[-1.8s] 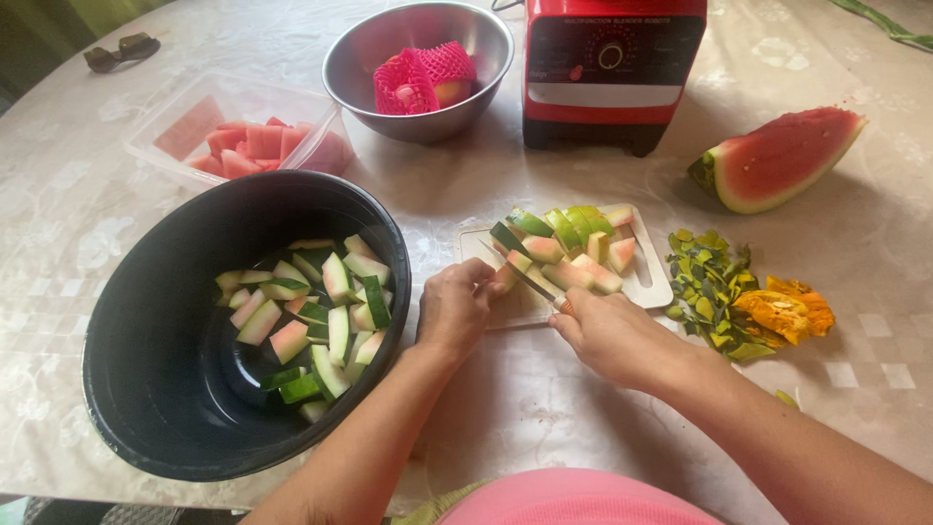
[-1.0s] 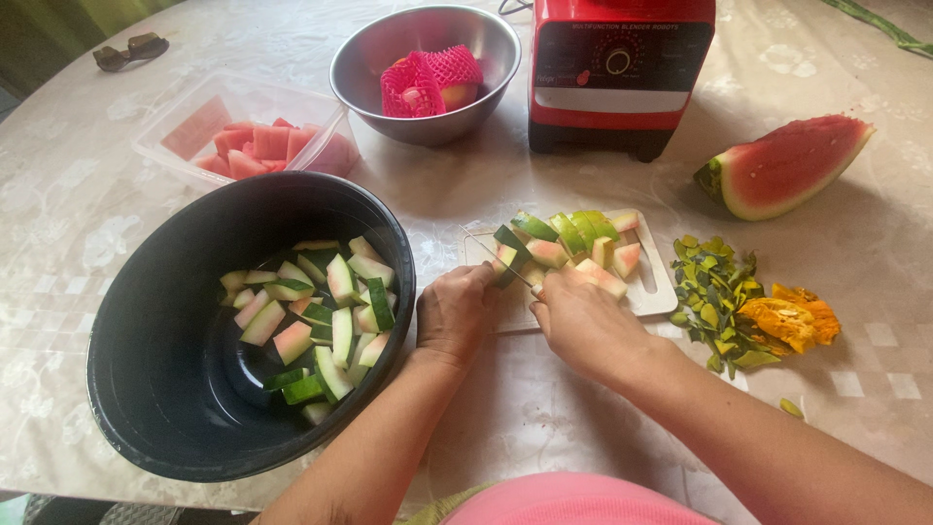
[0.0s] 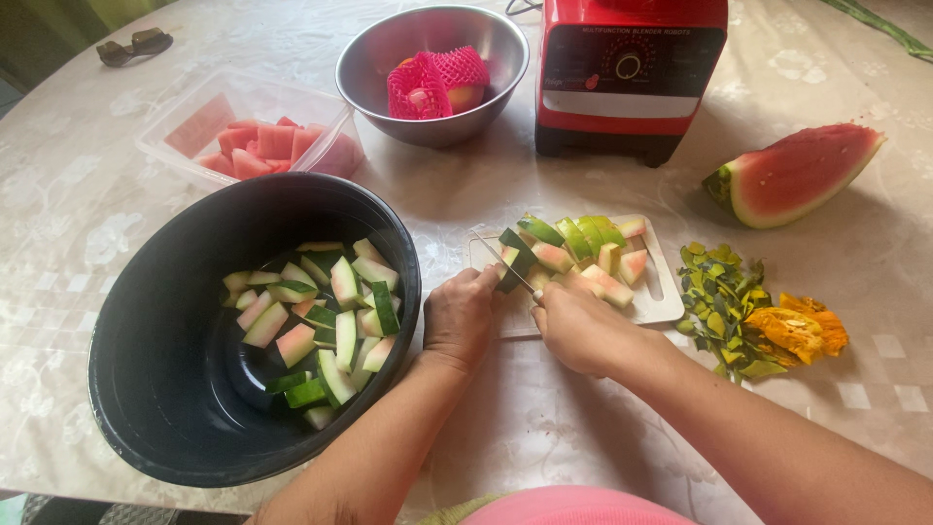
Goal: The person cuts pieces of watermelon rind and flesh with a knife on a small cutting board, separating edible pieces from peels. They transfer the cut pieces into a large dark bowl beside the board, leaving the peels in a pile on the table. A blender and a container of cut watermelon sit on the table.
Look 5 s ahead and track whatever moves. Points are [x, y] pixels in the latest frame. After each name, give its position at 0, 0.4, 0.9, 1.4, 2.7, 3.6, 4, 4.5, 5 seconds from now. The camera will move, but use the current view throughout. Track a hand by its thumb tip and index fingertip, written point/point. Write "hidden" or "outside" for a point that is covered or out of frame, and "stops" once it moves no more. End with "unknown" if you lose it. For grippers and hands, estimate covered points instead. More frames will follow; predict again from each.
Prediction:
small kitchen knife: [526, 286] [519, 284] [550, 317] [561, 318] [546, 310] [541, 312] [551, 321] stops
pink and green watermelon rind chunk: [507, 277] [504, 275] [503, 279] [508, 282] [521, 303] [519, 297] stops
left hand: [496, 293]/[496, 279] [495, 291]/[494, 283] [496, 294]/[496, 287] [509, 299]/[500, 291] [514, 307]/[514, 307] [507, 302]/[508, 307] [494, 300]/[501, 301] [493, 298]/[505, 296] [506, 301]/[504, 298]
right hand: [531, 308]/[546, 313] [528, 307]/[539, 306] [557, 341]/[573, 343] [566, 337]/[595, 359] [559, 334]/[577, 337] [556, 339]/[573, 349] [562, 347]/[582, 347] [574, 351]/[589, 349] [564, 345]/[583, 346]

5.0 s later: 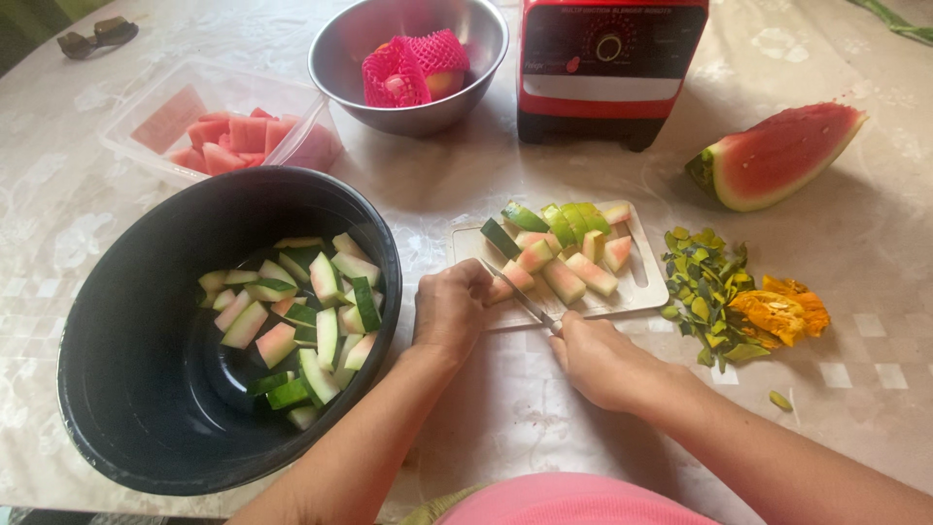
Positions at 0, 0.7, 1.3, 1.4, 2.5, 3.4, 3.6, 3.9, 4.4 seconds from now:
small kitchen knife: [538, 312] [537, 307] [549, 294] [549, 292] [605, 202] [597, 204] [599, 204] [602, 199] [609, 191]
handful of cut watermelon rind pieces: [563, 270] [563, 270] [563, 270] [563, 270] [568, 268] [579, 270] [587, 269] [593, 268] [596, 266]
pink and green watermelon rind chunk: [500, 287] [494, 286] [510, 279] [509, 279] [505, 268] hidden hidden hidden hidden
left hand: [488, 293]/[485, 290] [499, 292]/[481, 276] [497, 298]/[486, 277] [497, 293]/[488, 273] [522, 289]/[508, 255] [585, 283]/[553, 228] [600, 300]/[570, 230] [599, 297]/[569, 235] [588, 294]/[584, 231]
right hand: [546, 335]/[565, 335] [548, 331]/[580, 353] [559, 325]/[577, 345] [550, 319]/[567, 326] [614, 289]/[630, 258] [604, 310]/[622, 252] [596, 302]/[622, 264] [599, 303]/[616, 255] [596, 296]/[606, 247]

